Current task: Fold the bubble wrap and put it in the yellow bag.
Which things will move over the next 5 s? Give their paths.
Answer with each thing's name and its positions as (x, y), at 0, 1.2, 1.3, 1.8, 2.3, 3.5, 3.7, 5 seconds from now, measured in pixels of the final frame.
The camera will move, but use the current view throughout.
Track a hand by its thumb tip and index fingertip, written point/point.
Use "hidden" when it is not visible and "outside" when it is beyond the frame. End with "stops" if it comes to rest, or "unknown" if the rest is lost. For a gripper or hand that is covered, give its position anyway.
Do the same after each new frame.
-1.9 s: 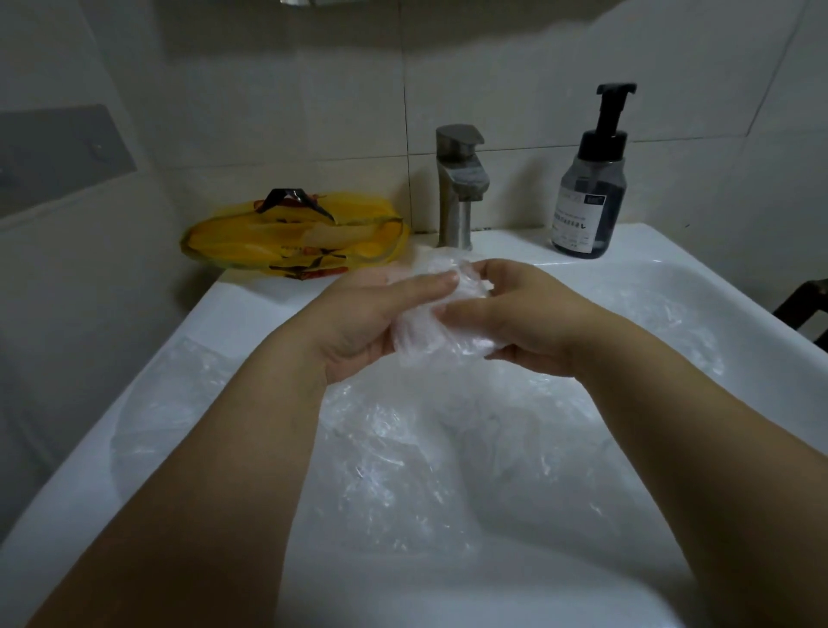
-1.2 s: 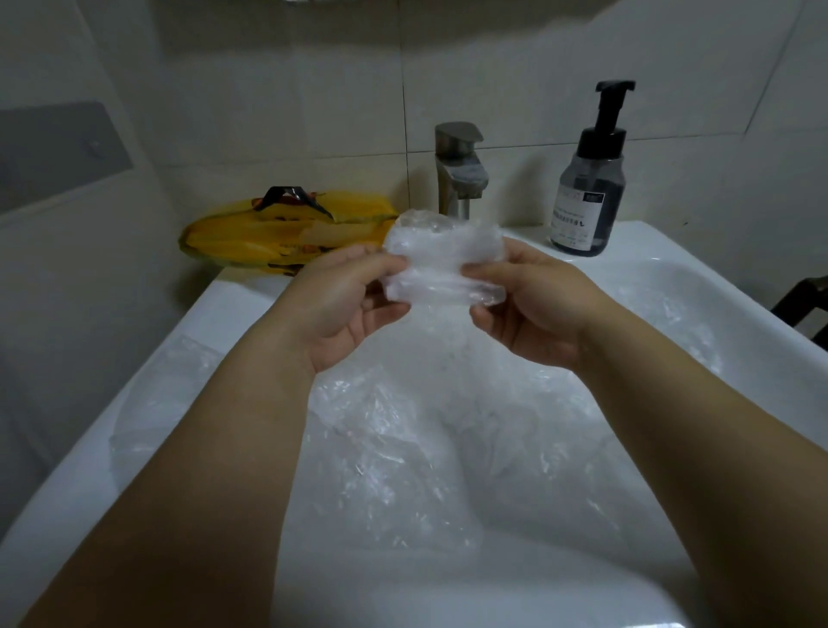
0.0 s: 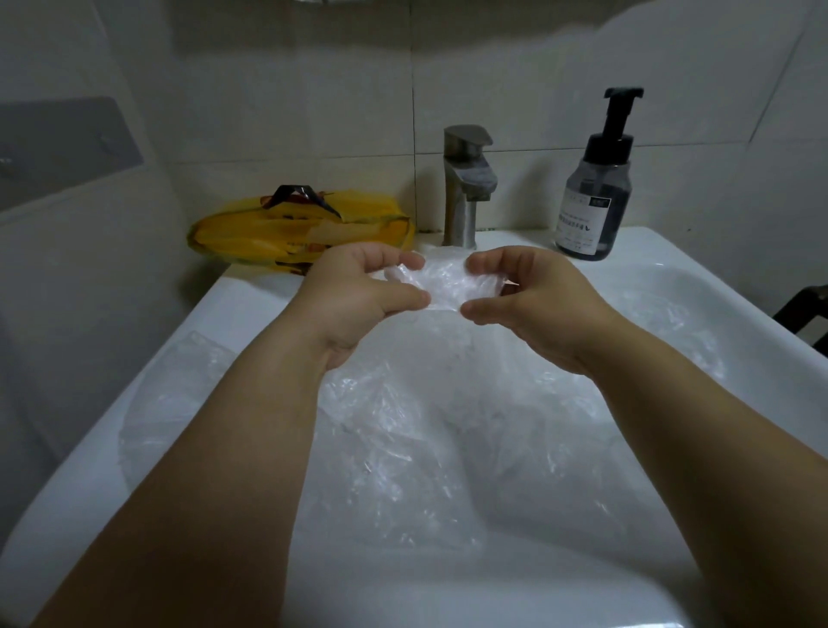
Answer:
clear bubble wrap piece: (445, 281) (440, 278) (439, 274) (412, 246) (416, 270) (427, 241) (423, 228) (426, 244)
left hand: (434, 293)/(428, 258) (427, 265)/(432, 255) (424, 262)/(426, 251) (476, 253)/(497, 293) (396, 218)/(457, 238) (423, 249)/(427, 242) (434, 235)/(439, 241) (411, 213)/(423, 211)
right hand: (455, 307)/(455, 260) (458, 286)/(456, 304) (459, 280)/(457, 298) (432, 300)/(430, 320) (427, 286)/(429, 317) (459, 257)/(450, 238) (462, 256)/(449, 231) (436, 273)/(427, 293)

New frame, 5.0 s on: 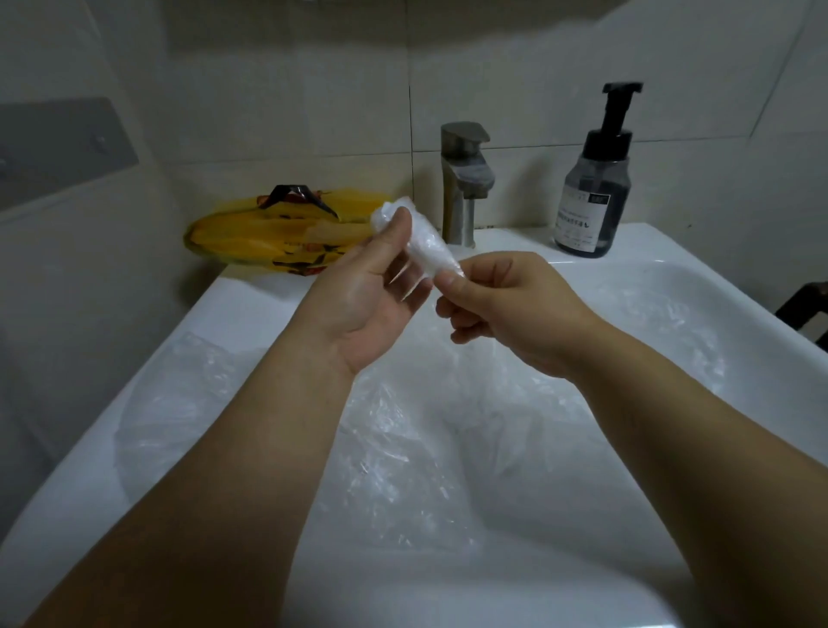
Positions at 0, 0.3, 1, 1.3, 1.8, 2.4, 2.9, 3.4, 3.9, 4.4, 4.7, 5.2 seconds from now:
clear bubble wrap piece: (422, 242) (417, 251) (414, 251) (396, 250) (393, 282) (317, 213) (318, 217) hidden hidden hidden hidden hidden
clear bubble wrap piece: (391, 453) (391, 453) (391, 453) (391, 453) (391, 453) (391, 453) (391, 453) (391, 453) (391, 453) (391, 453) (391, 453) (392, 433)
yellow bag with black handles: (296, 233) (296, 233) (296, 233) (296, 233) (296, 233) (296, 233) (293, 233) (293, 196) (310, 217) stops
left hand: (406, 212)/(419, 209) (403, 212)/(417, 211) (398, 209)/(371, 218) (477, 244)/(493, 289) (381, 222)/(393, 242) (238, 186)/(258, 227) (269, 255)/(284, 242) (249, 154)/(260, 159) (332, 256)/(251, 159) (333, 234)/(249, 140) (320, 219)/(267, 170) (391, 348)/(383, 311)
right hand: (433, 272)/(424, 292) (421, 283)/(418, 304) (432, 273)/(430, 302) (430, 292)/(423, 319) (412, 306)/(411, 332) (349, 221)/(361, 253) (344, 198)/(354, 221) (305, 176)/(325, 198) (338, 166)/(365, 173) (355, 162)/(377, 135) (362, 159)/(375, 130) (432, 345)/(430, 314)

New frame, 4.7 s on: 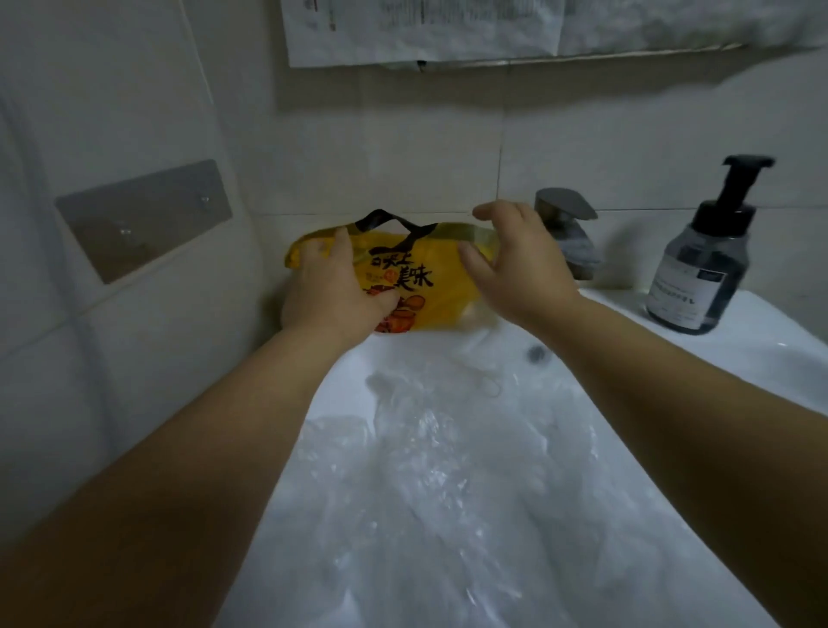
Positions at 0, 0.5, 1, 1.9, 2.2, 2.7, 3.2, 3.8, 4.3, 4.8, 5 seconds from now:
clear bubble wrap piece: (446, 479) (469, 469) (549, 337) (513, 345) (532, 362) (510, 380) (497, 358) (534, 353) (521, 352) (538, 330) (534, 338)
left hand: (410, 289)/(358, 235) (479, 434)/(468, 387) (538, 326)/(557, 341) (504, 334)/(513, 326) (532, 372)/(535, 360) (470, 295)/(490, 332) (475, 326)/(489, 335) (466, 341)/(496, 321) (484, 363)/(482, 340) (469, 323)/(475, 320) (516, 345)/(509, 327)
right hand: (462, 235)/(473, 203) (530, 440)/(521, 397) (571, 355)/(541, 350) (572, 356)/(565, 341) (639, 322)/(651, 326) (623, 323)/(607, 352) (584, 365)/(574, 329) (643, 352)/(643, 329) (612, 388)/(607, 325) (673, 321)/(650, 330) (667, 319)/(638, 330)

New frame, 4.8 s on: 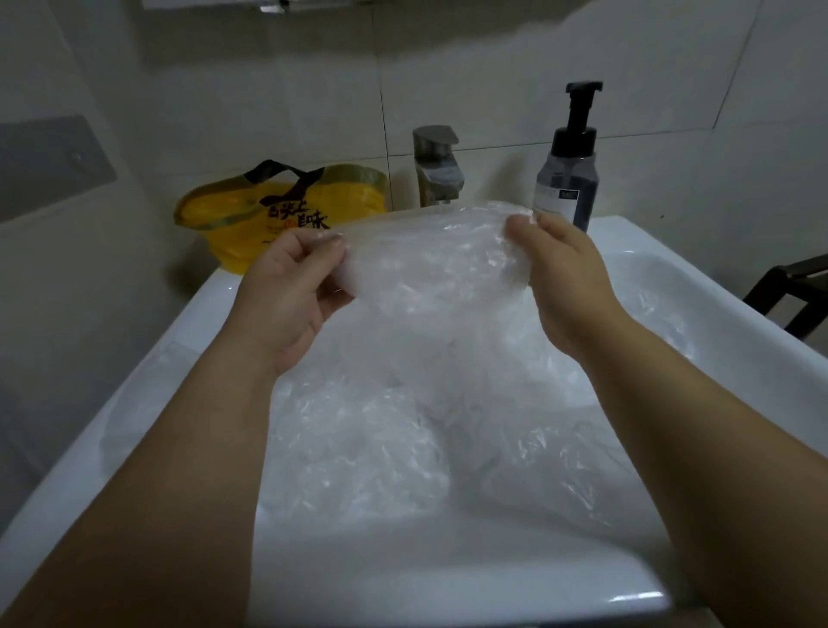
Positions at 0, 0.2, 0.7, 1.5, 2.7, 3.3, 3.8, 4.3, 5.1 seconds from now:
clear bubble wrap piece: (433, 262) (428, 269) (427, 294) (448, 225) (420, 289) (398, 290) (390, 275) (414, 279) (413, 300)
left hand: (342, 241)/(343, 236) (370, 247)/(376, 241) (358, 233)/(342, 230) (444, 292)/(448, 283) (413, 266)/(449, 280) (384, 266)/(398, 267) (385, 285)/(390, 281) (399, 322)/(421, 269) (402, 271)/(401, 260)
right hand: (508, 217)/(504, 235) (504, 216)/(492, 235) (480, 234)/(480, 237) (430, 242)/(402, 250) (419, 331)/(408, 334) (402, 284)/(393, 295) (391, 317)/(384, 311) (420, 277)/(426, 290) (406, 273)/(425, 271)

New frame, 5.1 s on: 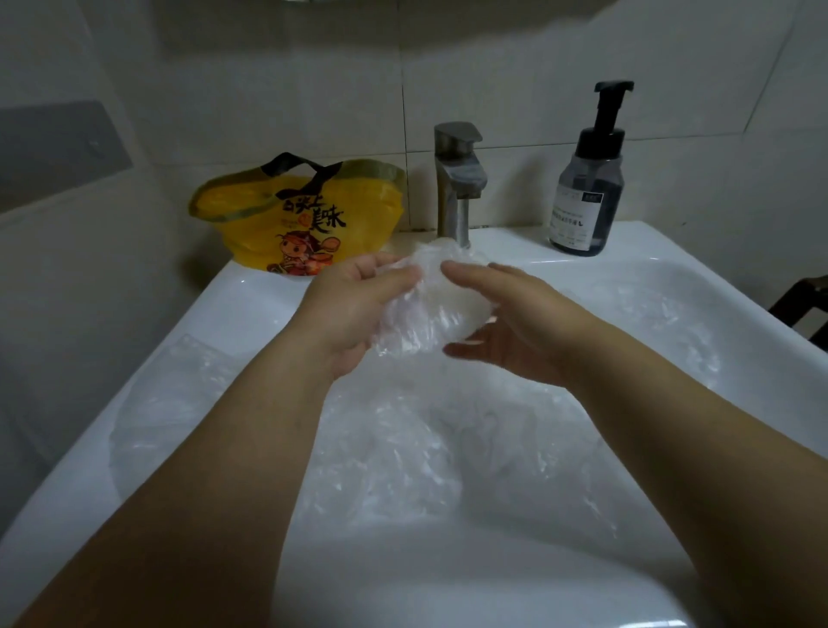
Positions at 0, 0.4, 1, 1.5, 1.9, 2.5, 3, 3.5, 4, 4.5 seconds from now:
clear bubble wrap piece: (431, 300) (446, 277) (450, 282) (450, 293) (450, 293) (442, 285) (439, 286) (444, 285) (435, 272) (435, 290)
left hand: (421, 270)/(419, 259) (418, 272)/(415, 263) (417, 278)/(432, 262) (408, 292)/(421, 283) (401, 282)/(432, 284) (431, 275)/(434, 225) (421, 274)/(420, 249) (435, 294)/(443, 259) (422, 271)/(421, 268) (422, 274)/(425, 268)
right hand: (427, 273)/(443, 271) (459, 267)/(445, 261) (461, 285)/(452, 261) (483, 283)/(477, 278) (457, 273)/(450, 284) (446, 312)/(444, 256) (454, 307)/(449, 259) (455, 302)/(462, 247) (467, 263)/(467, 272) (451, 312)/(443, 295)

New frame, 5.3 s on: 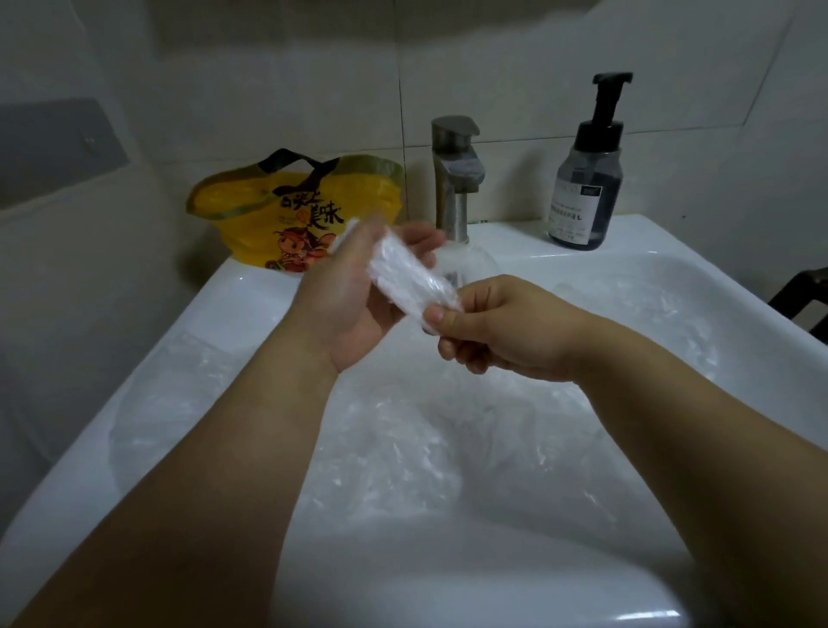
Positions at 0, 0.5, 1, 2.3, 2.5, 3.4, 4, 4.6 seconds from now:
clear bubble wrap piece: (405, 276) (412, 291) (415, 257) (436, 260) (439, 265) (397, 256) (394, 269) (388, 247)
left hand: (385, 215)/(428, 234) (393, 218)/(433, 250) (426, 248)/(431, 239) (435, 256)/(431, 239) (430, 252)/(436, 259) (490, 245)/(489, 276) (356, 204)/(387, 228) (350, 196)/(376, 223)
right hand: (419, 311)/(420, 337) (418, 295)/(410, 308) (437, 272)/(443, 242) (455, 266)/(451, 267) (453, 261)/(448, 276) (432, 273)/(420, 295) (423, 280)/(413, 299) (424, 252)/(410, 261)

